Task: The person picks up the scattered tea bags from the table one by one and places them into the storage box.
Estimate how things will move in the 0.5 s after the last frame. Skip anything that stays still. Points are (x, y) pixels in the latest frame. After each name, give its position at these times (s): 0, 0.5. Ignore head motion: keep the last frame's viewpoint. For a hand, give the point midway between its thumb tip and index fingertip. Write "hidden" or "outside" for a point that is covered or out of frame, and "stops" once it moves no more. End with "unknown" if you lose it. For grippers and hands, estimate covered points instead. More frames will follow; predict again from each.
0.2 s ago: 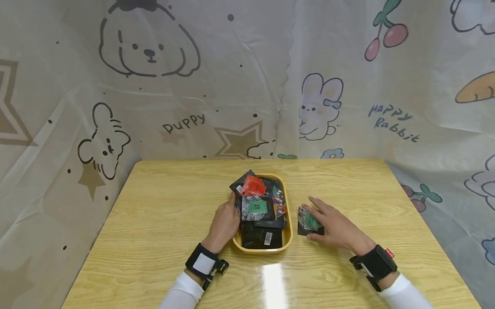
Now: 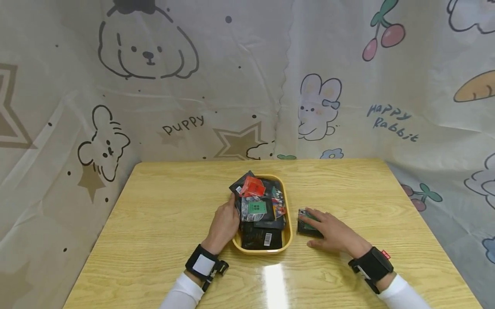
right hand: (297, 227) (299, 217)

